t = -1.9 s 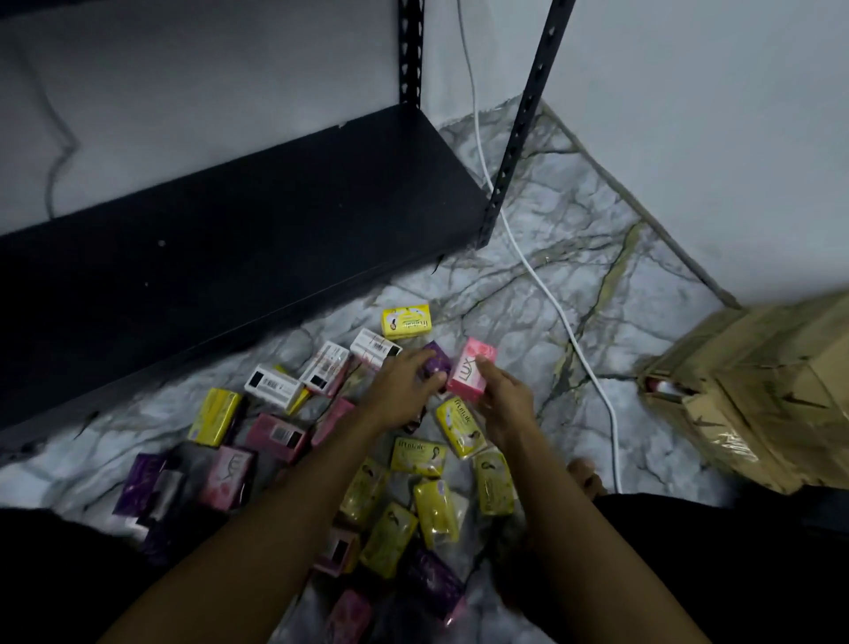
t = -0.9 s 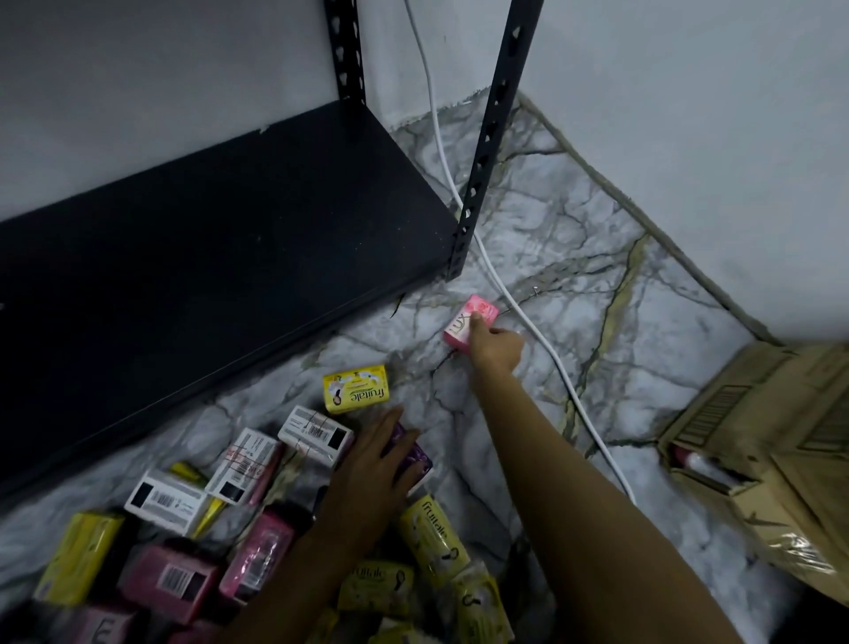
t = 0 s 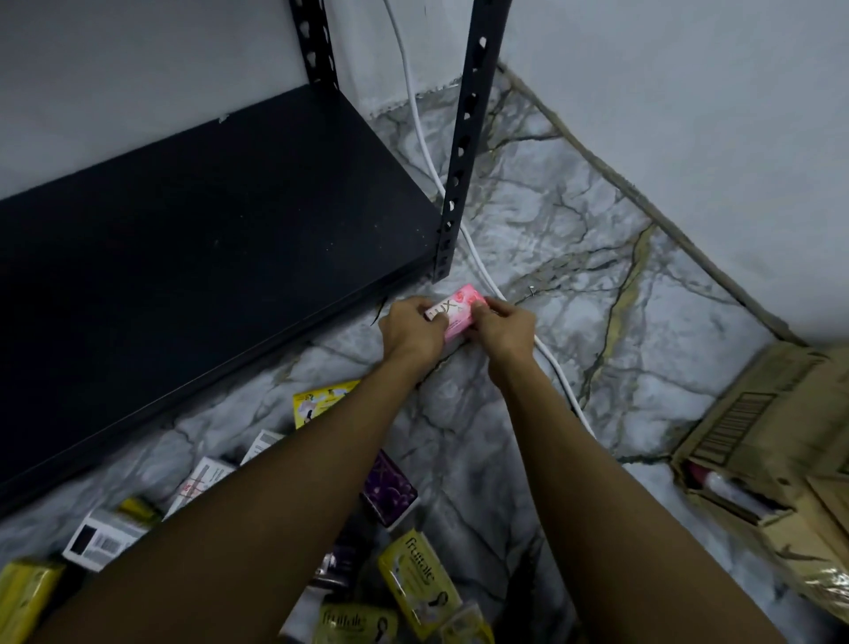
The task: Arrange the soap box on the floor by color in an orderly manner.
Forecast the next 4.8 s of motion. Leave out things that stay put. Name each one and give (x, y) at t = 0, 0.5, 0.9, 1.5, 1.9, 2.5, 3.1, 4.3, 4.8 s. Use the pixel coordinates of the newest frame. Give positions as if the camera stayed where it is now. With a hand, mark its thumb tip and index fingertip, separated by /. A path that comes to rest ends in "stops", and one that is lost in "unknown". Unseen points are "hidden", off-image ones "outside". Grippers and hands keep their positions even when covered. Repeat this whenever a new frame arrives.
pink Lux soap box: (216, 612) (216, 612) (216, 612) (207, 619) (187, 637) (387, 531) (514, 366) hidden hidden
pink Lux soap box: (110, 636) (110, 636) (110, 636) (138, 637) (126, 636) (255, 594) (444, 391) (482, 335) (479, 335)
left hand: (443, 316)/(437, 306) (370, 355)/(359, 344) outside/(173, 632) outside/(121, 610) outside/(105, 613) (159, 584)/(248, 596) (447, 381)/(432, 379) (460, 352)/(462, 356) (347, 437)/(347, 447)
right hand: (471, 303)/(477, 306) (470, 333)/(472, 331) (250, 580)/(240, 578) (172, 637)/(242, 590) (164, 639)/(203, 613) (374, 547)/(367, 495) (521, 381)/(525, 371) (504, 335)/(508, 331) (430, 381)/(444, 361)

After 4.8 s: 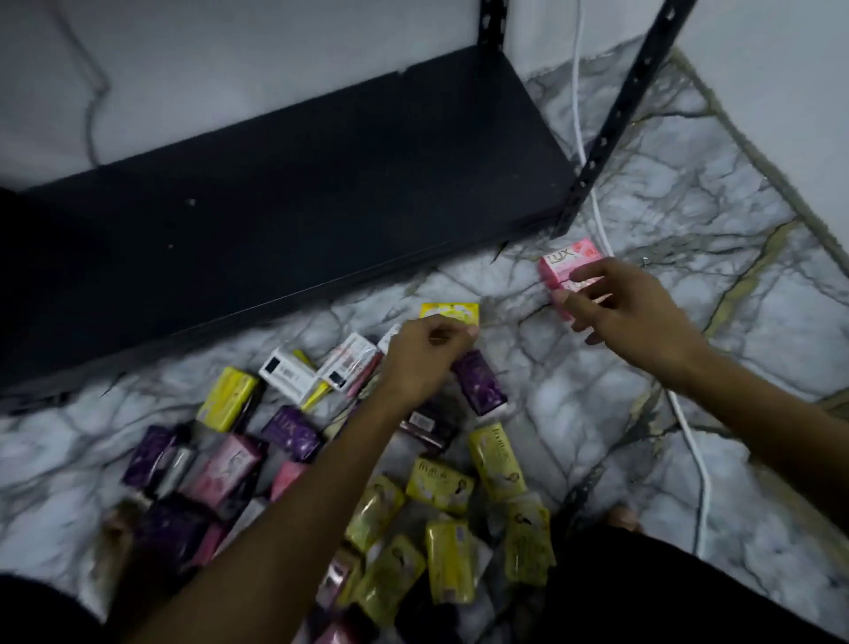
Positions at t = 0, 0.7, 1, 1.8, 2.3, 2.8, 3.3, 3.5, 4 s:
pink Lux soap box: (294, 505) (294, 505) (294, 505) (310, 486) (575, 338) (649, 346) (609, 317) (620, 309) hidden
pink Lux soap box: (223, 471) (223, 471) (229, 462) (241, 461) (355, 367) (529, 346) (571, 342) (590, 335) (610, 324)
left hand: (474, 329)/(472, 337) (225, 535)/(232, 527) (203, 507)/(202, 494) (226, 489)/(219, 452) (359, 403)/(331, 349) (555, 353)/(523, 325) (567, 339)/(551, 332) (586, 339)/(568, 336) (586, 295)/(570, 284)
right hand: (556, 293)/(567, 284) (305, 523)/(322, 511) (304, 501)/(311, 489) (314, 508)/(318, 490) (586, 346)/(598, 305) (651, 353)/(661, 350) (605, 316)/(622, 329) (643, 311)/(634, 334) (635, 323)/(649, 323)

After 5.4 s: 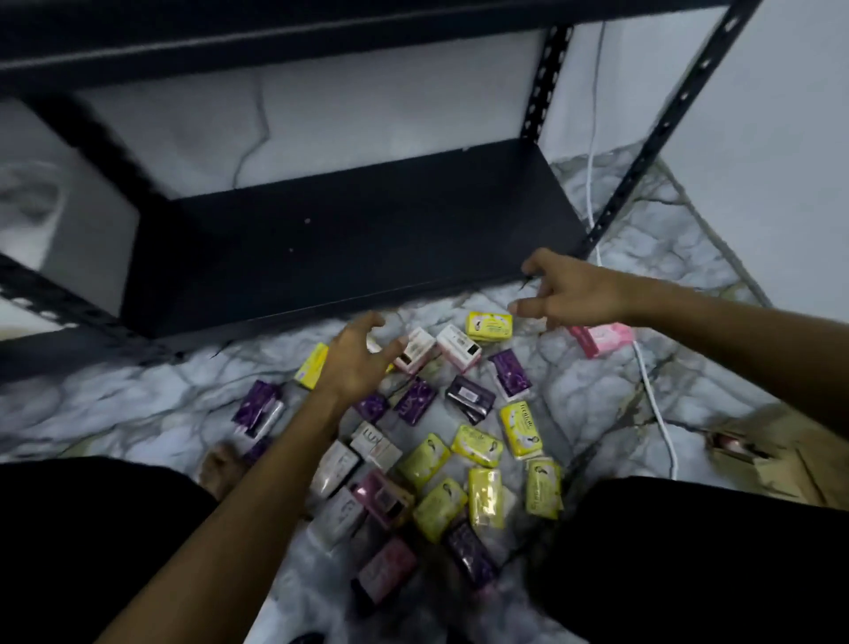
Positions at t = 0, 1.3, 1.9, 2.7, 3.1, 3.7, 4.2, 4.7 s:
pink Lux soap box: (382, 498) (401, 479) (426, 465) (454, 418) (522, 401) (654, 337) (619, 366) hidden
pink Lux soap box: (385, 570) (398, 563) (377, 478) (415, 422) (427, 409) (558, 338) (589, 334) (637, 354)
left hand: (404, 339)/(385, 328) (397, 596)/(388, 539) (364, 473)/(382, 479) (436, 422)/(427, 386) (442, 396)/(423, 383) (574, 345)/(564, 321) (604, 342)/(590, 324) (652, 368)/(641, 339)
right hand: (507, 307)/(522, 275) (410, 497)/(404, 492) (428, 483)/(428, 479) (455, 438)/(455, 401) (528, 414)/(517, 373) (658, 347)/(668, 334) (622, 364)/(637, 369) (659, 357)/(644, 364)

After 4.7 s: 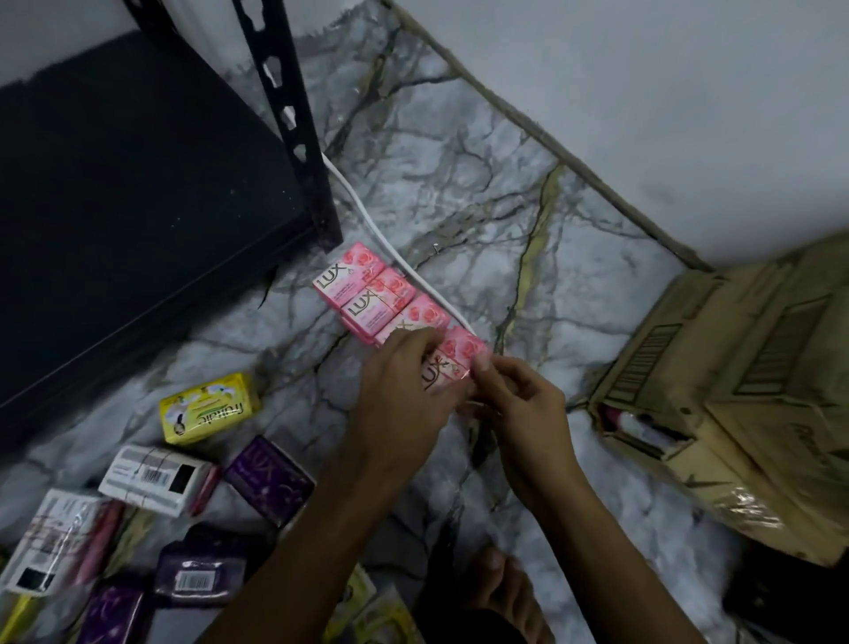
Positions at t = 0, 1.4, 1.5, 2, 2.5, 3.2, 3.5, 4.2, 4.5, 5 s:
white Lux soap box with red print: outside outside outside outside outside outside outside hidden outside (389, 455)
white Lux soap box: outside outside outside outside outside outside outside hidden outside (487, 402)
left hand: (477, 382)/(447, 335) outside outside outside outside outside outside unknown
right hand: (482, 358)/(469, 370) outside/(110, 589) unknown

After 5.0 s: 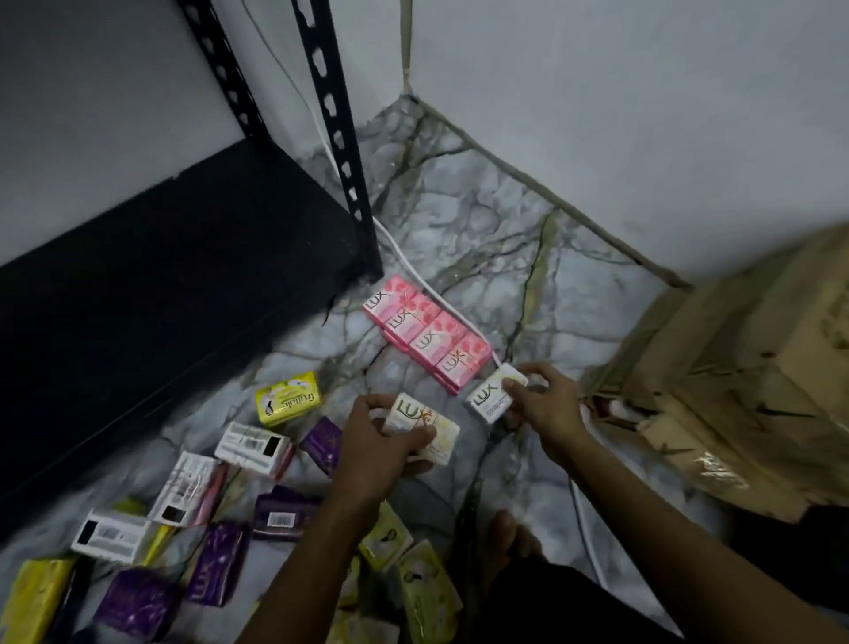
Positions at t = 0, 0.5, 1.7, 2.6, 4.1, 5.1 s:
white Lux soap box with red print: (422, 428) (463, 425) (407, 409) (355, 342) (348, 341) (348, 341)
white Lux soap box: (497, 392) (490, 388) (410, 420) (358, 351) hidden hidden
left hand: (429, 433)/(401, 409) (458, 418)/(437, 407) (398, 403)/(392, 382) (345, 340)/(347, 321) outside outside
right hand: (508, 385)/(515, 380) (497, 377)/(501, 365) (414, 407)/(424, 409) (361, 339)/(359, 344) outside outside

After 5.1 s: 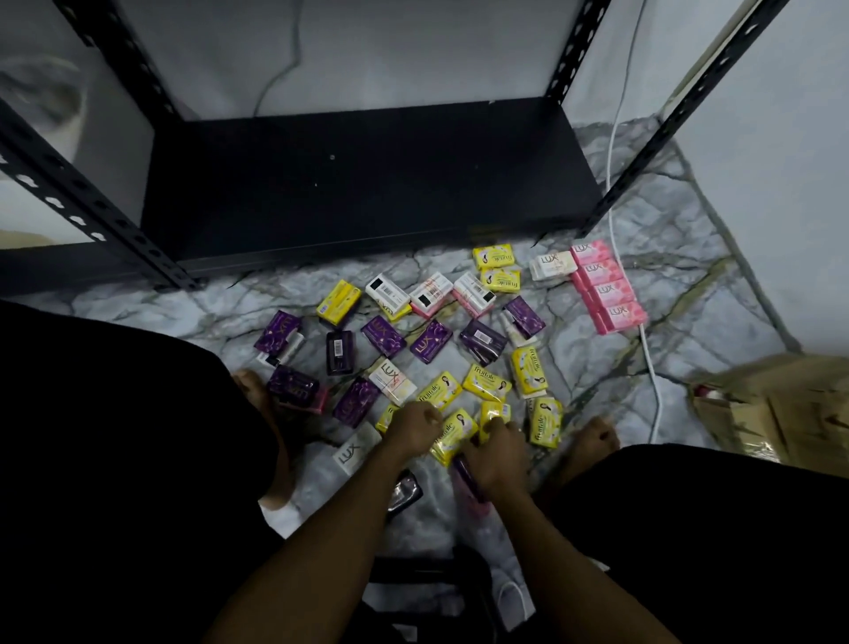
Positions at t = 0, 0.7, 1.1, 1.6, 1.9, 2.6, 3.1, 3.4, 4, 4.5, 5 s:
white soap box with barcode and red print: (430, 293) (438, 289) (425, 329) (419, 341) stops
white soap box with barcode: (474, 293) (471, 291) (455, 327) (452, 345) stops
pink Lux soap box: hidden hidden (433, 291) (439, 288) (441, 288) (496, 265) (677, 293) (672, 351) hidden hidden hidden
pink Lux soap box: hidden hidden (470, 292) (470, 292) (470, 284) (531, 247) (696, 264) (683, 335) (634, 337) (634, 338) (639, 332)
left hand: (439, 432)/(438, 427) (442, 304)/(427, 279) (434, 341)/(416, 316) (435, 292)/(429, 283) (438, 301)/(431, 276) (501, 275)/(502, 265) (678, 257)/(682, 279) (676, 321)/(668, 328) (627, 309)/(628, 289) (623, 310)/(633, 293) (597, 300)/(598, 281)
right hand: (464, 442)/(484, 440) (468, 305)/(482, 286) (448, 345)/(460, 328) (470, 308)/(477, 306) (465, 297)/(478, 282) (537, 256)/(525, 255) (708, 271)/(689, 269) (686, 343)/(672, 329) (636, 337)/(647, 341) (638, 336)/(653, 333) (660, 324)/(676, 329)

